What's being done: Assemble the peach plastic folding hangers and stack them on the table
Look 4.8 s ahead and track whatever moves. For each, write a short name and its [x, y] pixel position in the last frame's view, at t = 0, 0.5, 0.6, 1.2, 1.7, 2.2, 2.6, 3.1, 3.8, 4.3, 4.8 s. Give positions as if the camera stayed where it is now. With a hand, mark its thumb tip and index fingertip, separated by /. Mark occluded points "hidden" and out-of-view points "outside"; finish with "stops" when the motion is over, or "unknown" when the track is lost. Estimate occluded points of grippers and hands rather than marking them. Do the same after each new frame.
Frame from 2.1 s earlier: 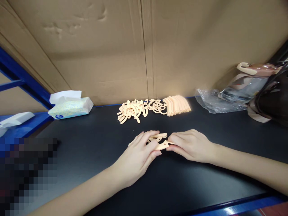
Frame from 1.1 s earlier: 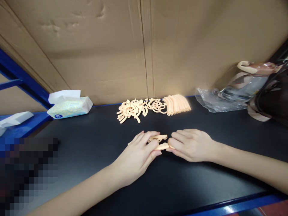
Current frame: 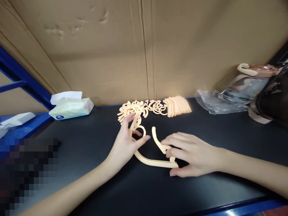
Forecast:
peach folding hanger: [146, 150] [144, 149] [144, 149] [148, 150] [156, 148] [160, 153] [156, 140] [156, 140] [135, 136] [124, 139] [124, 135]
left hand: [149, 135]/[137, 115] [146, 129]/[138, 117] [147, 130]/[141, 119] [148, 138]/[147, 128] [144, 140]/[153, 137] [157, 166]/[160, 137] [155, 154]/[155, 129] [156, 157]/[156, 127] [133, 148]/[140, 126] [119, 149]/[128, 131] [122, 145]/[127, 126]
right hand: [171, 174]/[170, 160] [175, 168]/[166, 168] [175, 167]/[164, 165] [174, 159]/[163, 158] [172, 141]/[163, 138] [169, 142]/[163, 141] [167, 139]/[173, 143] [168, 138]/[171, 144] [169, 130]/[167, 136] [167, 135]/[166, 141] [168, 136]/[165, 141]

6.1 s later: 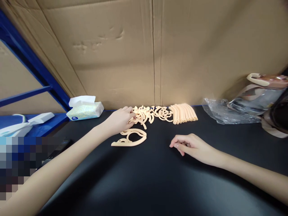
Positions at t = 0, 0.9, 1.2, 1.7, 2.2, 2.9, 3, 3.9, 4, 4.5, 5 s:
peach notched hanger extension: hidden [162, 143] [169, 168] [170, 164] [170, 164] [170, 164] [170, 164] [168, 155] [165, 152] [164, 151] [169, 149]
peach notched hanger extension: hidden hidden hidden hidden hidden [176, 154] [176, 155] [171, 152] [168, 150] [167, 148] [171, 145]
left hand: [134, 121]/[134, 121] [150, 140]/[152, 139] [158, 168]/[161, 163] [143, 119]/[141, 116] [139, 111]/[132, 112] [170, 143]/[167, 135] [167, 153]/[167, 137] [160, 155]/[164, 151] [161, 154]/[161, 150] [162, 154]/[160, 151] [165, 155]/[165, 147]
right hand: [175, 144]/[171, 149] [180, 128]/[176, 131] [180, 127]/[176, 130] [178, 129]/[174, 134] [176, 131]/[174, 137] [171, 154]/[170, 142] [170, 156]/[169, 146] [174, 155]/[171, 155] [174, 154]/[168, 154] [174, 149]/[166, 148] [186, 109]/[187, 107]

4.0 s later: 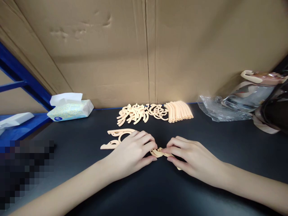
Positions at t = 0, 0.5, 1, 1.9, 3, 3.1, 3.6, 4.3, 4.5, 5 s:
peach notched hanger extension: [160, 155] [159, 154] [164, 151] [165, 154] stops
peach notched hanger extension: [163, 152] [162, 150] [166, 147] [167, 150] stops
peach curved hanger arm: hidden hidden hidden hidden [161, 132] [158, 135] [157, 134] [166, 137] stops
left hand: [155, 157]/[156, 152] [156, 157]/[154, 154] [159, 159]/[160, 149] [162, 162]/[166, 159] [160, 157]/[165, 153] [161, 159]/[165, 154] [162, 162]/[164, 155] [157, 151]/[159, 148] [155, 150]/[158, 149] [154, 150]/[158, 149]
right hand: [170, 157]/[163, 156] [169, 152]/[161, 151] [182, 107]/[183, 105] [186, 106]/[186, 100] [165, 132]/[158, 127] [165, 134]/[159, 132] [162, 135]/[154, 131] [162, 115]/[166, 117] [162, 119]/[166, 119] [163, 116]/[165, 119]

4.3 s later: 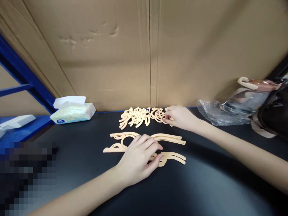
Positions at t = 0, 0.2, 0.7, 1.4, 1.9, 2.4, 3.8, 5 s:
peach hanger hook: [165, 119] [165, 120] [165, 120] [160, 134] [161, 134] [161, 135] [168, 132] [163, 127]
left hand: [161, 154]/[163, 151] [159, 153]/[162, 152] [158, 153]/[162, 152] [155, 149]/[157, 128] [158, 153]/[164, 137] [159, 154]/[166, 140] [166, 150]/[164, 143] [150, 129]/[149, 131]
right hand: [164, 119]/[168, 120] [164, 123]/[168, 122] [166, 120]/[167, 122] [159, 132]/[165, 136] [161, 129]/[156, 128] [161, 127]/[159, 128] [166, 140]/[164, 146] [167, 131]/[171, 135]

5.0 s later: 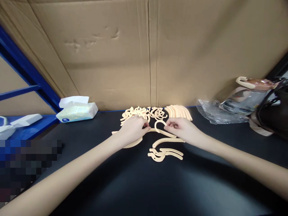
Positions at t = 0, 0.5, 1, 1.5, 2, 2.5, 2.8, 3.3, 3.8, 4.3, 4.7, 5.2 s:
peach curved hanger arm: [161, 132] [164, 125] [153, 157] [133, 156] [143, 155] [146, 154] [147, 154] [146, 155] [146, 156] [146, 156] [148, 167] [144, 167]
peach hanger hook: [161, 125] [187, 118] [175, 127] [171, 130] [169, 136] [171, 134] [170, 136] [171, 134] [171, 133] [170, 134] [171, 141] [153, 132]
left hand: [149, 127]/[148, 129] [154, 121]/[154, 123] [149, 129]/[153, 127] [156, 151]/[160, 150] [155, 161]/[158, 163] [161, 159]/[160, 157] [163, 159]/[162, 154] [162, 158]/[160, 154] [162, 156]/[160, 155] [161, 156]/[160, 154] [163, 163]/[164, 165] [160, 147]/[156, 152]
right hand: [165, 128]/[169, 132] [184, 117]/[186, 124] [173, 133]/[175, 137] [168, 137]/[170, 137] [168, 144]/[169, 141] [168, 143]/[169, 138] [167, 144]/[170, 140] [167, 143]/[167, 129] [168, 142]/[166, 124] [167, 143]/[165, 125] [169, 151]/[164, 131] [172, 137]/[166, 133]

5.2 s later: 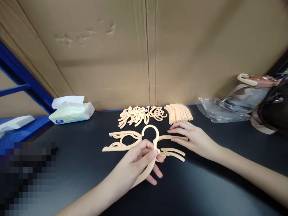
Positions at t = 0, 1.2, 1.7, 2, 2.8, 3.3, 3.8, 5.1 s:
peach curved hanger arm: [143, 175] [135, 176] [137, 178] [139, 175] [143, 172] [136, 172] [133, 164] [170, 165]
peach curved hanger arm: [171, 138] [169, 152] [170, 154] [172, 156] [171, 164] [171, 165] [175, 160] [173, 130]
peach hanger hook: [153, 134] [146, 132] [151, 134] [152, 134] [156, 137] [159, 139] [156, 138] [170, 135]
left hand: [161, 151]/[157, 157] [151, 140]/[156, 141] [157, 147]/[162, 147] [160, 149]/[161, 152] [161, 154]/[165, 159] [160, 156]/[160, 175] [157, 162]/[153, 171] [162, 167]/[164, 157]
right hand: [173, 138]/[167, 134] [172, 155]/[173, 156] [172, 157]/[177, 156] [172, 158]/[181, 158] [170, 166]/[177, 171] [169, 168]/[179, 172] [173, 162]/[175, 156] [176, 143]/[181, 146]

